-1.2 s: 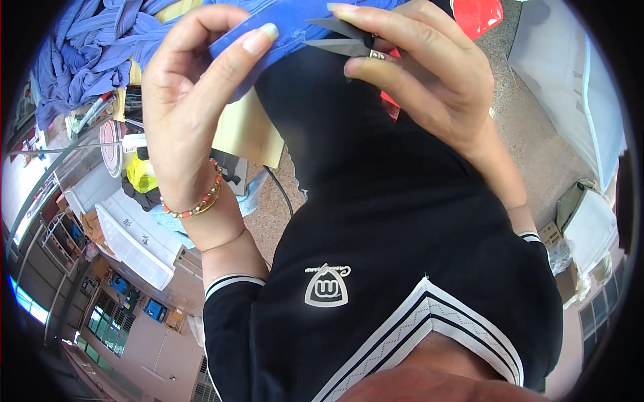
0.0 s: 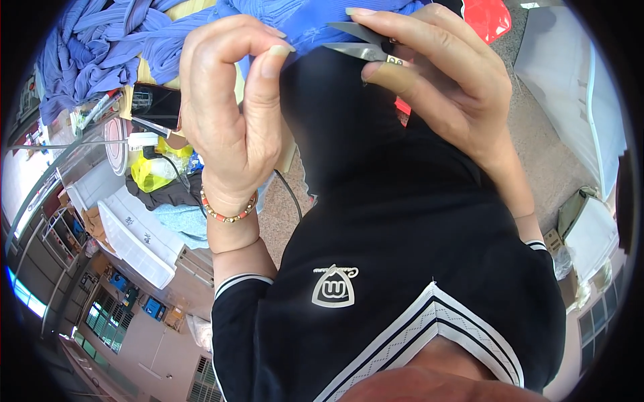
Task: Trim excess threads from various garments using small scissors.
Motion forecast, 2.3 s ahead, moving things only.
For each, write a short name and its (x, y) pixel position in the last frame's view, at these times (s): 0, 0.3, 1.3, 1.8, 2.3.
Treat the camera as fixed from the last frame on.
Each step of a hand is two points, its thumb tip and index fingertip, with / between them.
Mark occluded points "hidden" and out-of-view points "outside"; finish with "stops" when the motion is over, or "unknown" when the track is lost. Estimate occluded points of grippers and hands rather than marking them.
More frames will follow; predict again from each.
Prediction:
small thread snips: (374, 46) (368, 42) (325, 58) (304, 65) hidden
blue garment: (312, 22) (308, 20) (282, 32) (286, 28) (350, 11)
left hand: (273, 48)/(275, 40) (280, 55)/(281, 46) (211, 71)/(233, 54) (215, 73)/(237, 53) (288, 42)/(288, 14)
right hand: (376, 84)/(358, 9) (377, 81)/(359, 4) (345, 87)/(314, 27) (325, 77)/(300, 35) (433, 34)/outside

